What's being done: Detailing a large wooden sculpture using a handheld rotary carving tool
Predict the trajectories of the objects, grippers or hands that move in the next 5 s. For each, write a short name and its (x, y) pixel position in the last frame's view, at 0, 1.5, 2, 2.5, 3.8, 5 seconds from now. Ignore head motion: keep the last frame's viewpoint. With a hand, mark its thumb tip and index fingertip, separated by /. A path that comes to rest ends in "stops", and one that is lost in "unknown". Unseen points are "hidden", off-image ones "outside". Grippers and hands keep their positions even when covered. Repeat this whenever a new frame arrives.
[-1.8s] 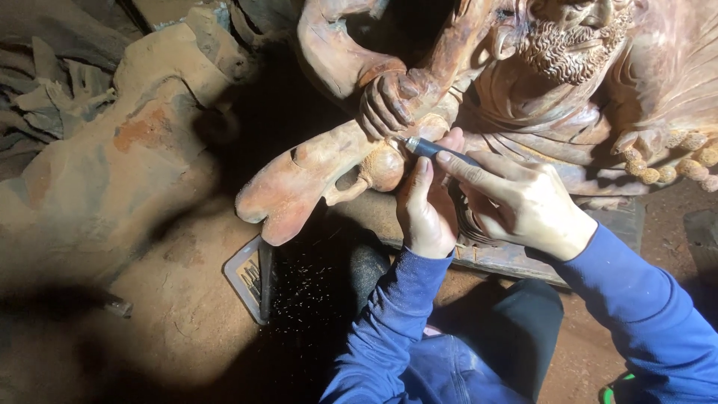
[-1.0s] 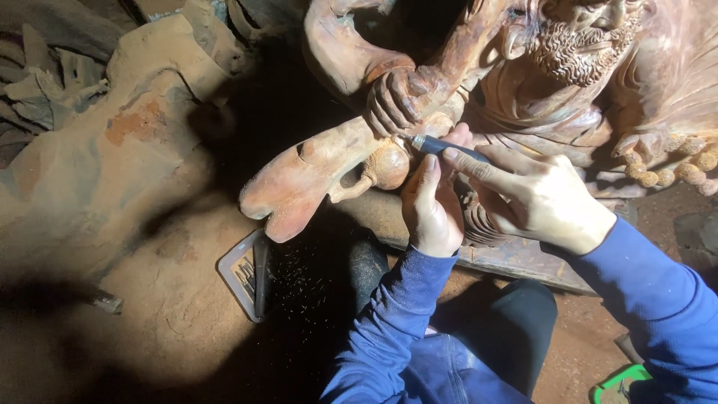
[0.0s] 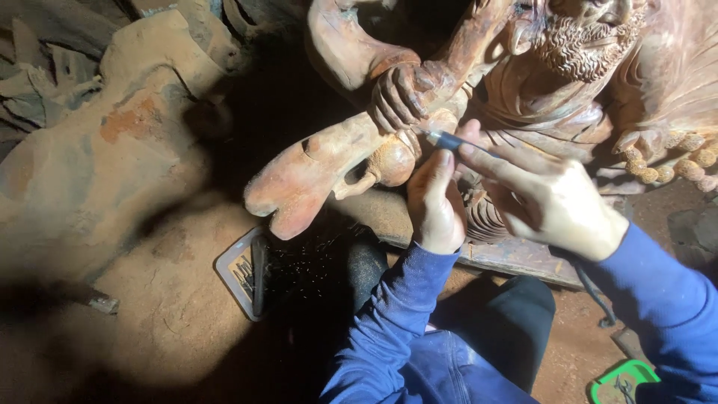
dark blue corded rotary carving tool: (480, 153) (507, 191) (501, 202) (496, 204) (512, 180) (499, 175)
left hand: (442, 156)/(462, 133) (443, 150)/(449, 112) (431, 153)/(451, 134) (433, 153)/(450, 127) (452, 141)/(470, 128) (438, 135)/(447, 95)
right hand: (496, 184)/(462, 154) (460, 184)/(455, 143) (447, 174)/(444, 138) (442, 172)/(443, 141) (471, 173)/(462, 137) (462, 176)/(456, 128)

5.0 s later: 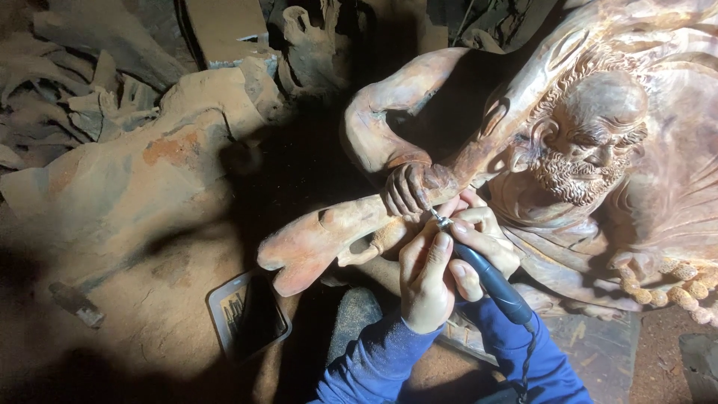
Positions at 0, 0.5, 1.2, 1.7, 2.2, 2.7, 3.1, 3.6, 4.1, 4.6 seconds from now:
dark blue corded rotary carving tool: (489, 276) (489, 275) (471, 297) (470, 285) stops
left hand: (439, 230)/(452, 196) (440, 230)/(451, 196) (441, 244)/(450, 204) (438, 245)/(452, 207) (437, 244)/(451, 211) (436, 243)/(452, 213) (436, 242)/(453, 215) (435, 239)/(453, 215) (435, 238)/(454, 219) (434, 237)/(455, 222)
right hand: (456, 269)/(455, 226) (455, 268)/(454, 226) (454, 269)/(453, 244) (438, 274)/(450, 234) (437, 274)/(447, 232) (438, 273)/(449, 233) (441, 272)/(449, 234) (438, 273)/(448, 233) stops

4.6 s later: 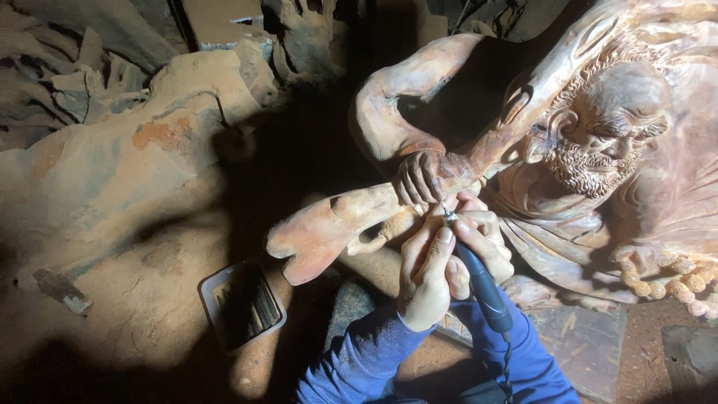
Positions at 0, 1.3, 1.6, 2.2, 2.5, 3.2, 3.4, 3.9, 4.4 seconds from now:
dark blue corded rotary carving tool: (481, 279) (492, 274) (492, 273) (492, 273) (491, 269) (475, 263) (475, 261) (466, 257) (468, 255)
right hand: (443, 265)/(455, 226) (462, 269)/(464, 224) (463, 266)/(465, 222) (462, 266)/(465, 222) (462, 265)/(466, 219) (485, 281)/(477, 232) (470, 273)/(468, 230) (462, 268)/(459, 230) (461, 268)/(459, 230)

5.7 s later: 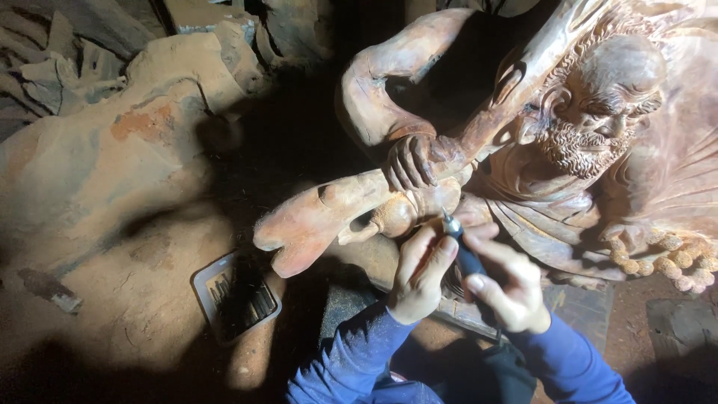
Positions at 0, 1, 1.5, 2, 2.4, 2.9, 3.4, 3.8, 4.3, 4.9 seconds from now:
dark blue corded rotary carving tool: (470, 265) (492, 272) (490, 273) (491, 272) (489, 269) (482, 262) (490, 253) (490, 253) (488, 252) (503, 283)
left hand: (449, 237)/(470, 215) (439, 213)/(464, 216) (438, 210)/(467, 208) (438, 211)/(466, 207) (435, 211)/(463, 209) (437, 212)/(460, 205) (439, 212)/(453, 195) (441, 212)/(454, 195) (440, 211)/(455, 197) (451, 225)/(472, 219)
right hand: (470, 282)/(467, 242) (440, 244)/(437, 213) (436, 243)/(434, 215) (440, 241)/(439, 214) (436, 241)/(435, 212) (456, 274)/(457, 220) (455, 250)/(454, 205) (453, 248)/(452, 205) (456, 248)/(456, 205) (450, 259)/(451, 227)

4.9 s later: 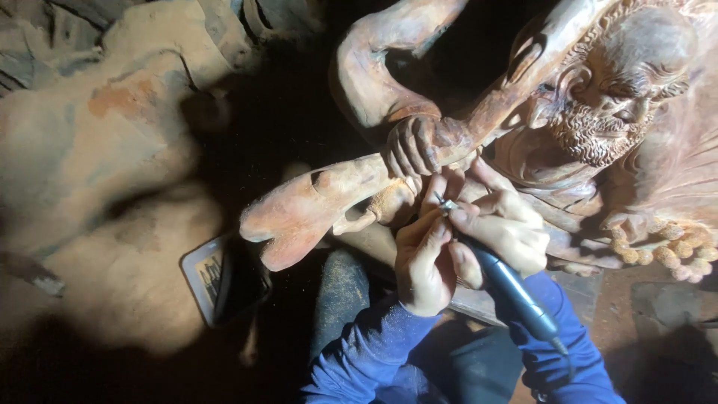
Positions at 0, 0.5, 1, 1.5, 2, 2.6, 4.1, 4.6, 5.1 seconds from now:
dark blue corded rotary carving tool: (505, 278) (481, 274) (474, 274) (479, 276) (480, 276) (483, 273) (504, 234) stops
left hand: (452, 217)/(473, 210) (429, 200)/(458, 197) (425, 198)/(457, 195) (430, 201)/(459, 191) (432, 202)/(463, 198) (430, 200)/(460, 184) (448, 198)/(457, 177) (449, 198)/(456, 177) (452, 197)/(462, 176)
right hand: (450, 252)/(451, 219) (427, 243)/(426, 205) (424, 247)/(425, 206) (427, 248)/(428, 209) (427, 248)/(425, 209) (427, 248)/(423, 202) (471, 229)/(461, 191) stops

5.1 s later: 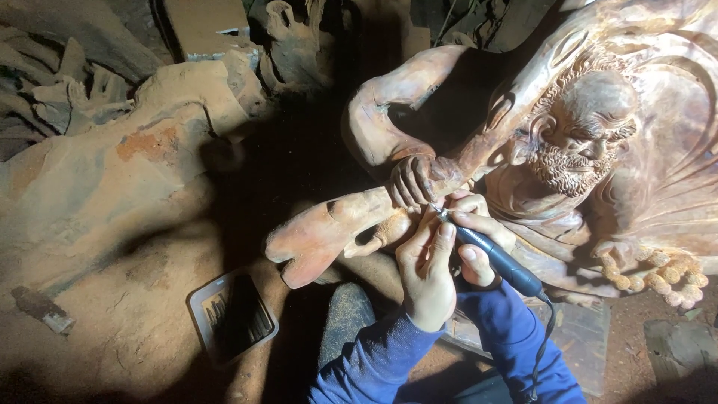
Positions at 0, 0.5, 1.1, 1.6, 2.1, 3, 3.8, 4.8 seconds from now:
dark blue corded rotary carving tool: (496, 256) (480, 293) (478, 294) (480, 292) (457, 302) (456, 301) (455, 298) (451, 296)
left hand: (448, 222)/(456, 205) (432, 236)/(442, 213) (431, 234)/(443, 215) (432, 233)/(450, 221) (413, 244)/(432, 220) (416, 239)/(437, 223) (415, 238)/(440, 227) (413, 241)/(441, 230)
right hand: (469, 251)/(458, 215) (430, 271)/(428, 230) (425, 265)/(426, 229) (433, 267)/(432, 229) (408, 275)/(409, 241) (408, 265)/(410, 233) stops

